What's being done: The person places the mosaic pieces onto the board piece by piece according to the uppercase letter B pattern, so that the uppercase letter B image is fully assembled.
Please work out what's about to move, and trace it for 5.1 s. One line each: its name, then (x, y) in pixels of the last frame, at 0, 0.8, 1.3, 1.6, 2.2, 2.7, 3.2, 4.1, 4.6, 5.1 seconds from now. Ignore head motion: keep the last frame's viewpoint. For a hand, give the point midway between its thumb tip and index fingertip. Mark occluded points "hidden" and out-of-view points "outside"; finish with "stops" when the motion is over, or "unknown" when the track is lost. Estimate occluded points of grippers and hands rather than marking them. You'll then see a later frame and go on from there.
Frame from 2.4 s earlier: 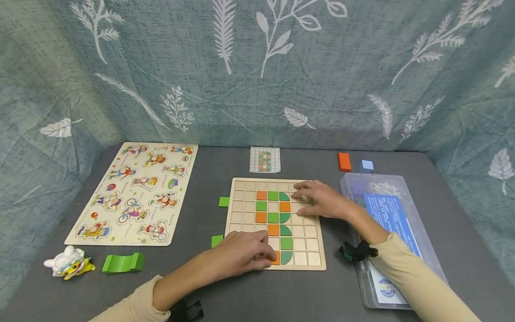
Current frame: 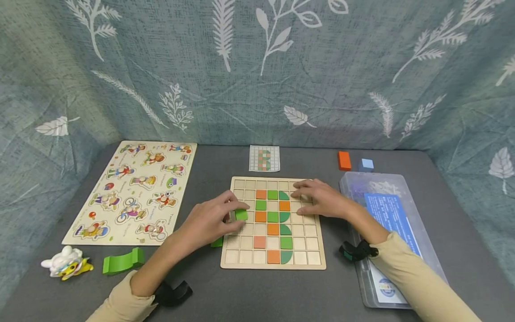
green square tile: (241, 215) (261, 232) stops
green square tile: (217, 242) (217, 242) (217, 242) (217, 242) (217, 242) (217, 242) (217, 240) (228, 237) (257, 256) (259, 259)
left hand: (237, 215) (256, 233) (255, 230) (254, 229) (252, 234) (211, 235) (215, 239) (225, 238) (251, 255) (255, 258)

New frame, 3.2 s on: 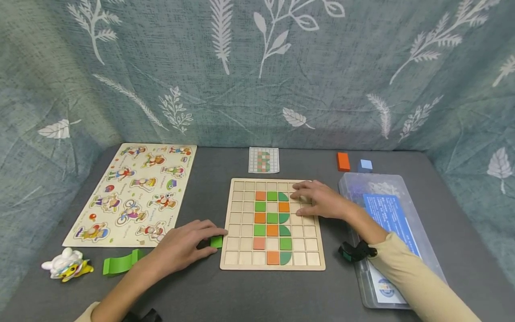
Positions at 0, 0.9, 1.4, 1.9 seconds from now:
green square tile: (216, 241) (227, 238) (256, 257) (258, 259)
left hand: (215, 240) (224, 239) (251, 256) (254, 259)

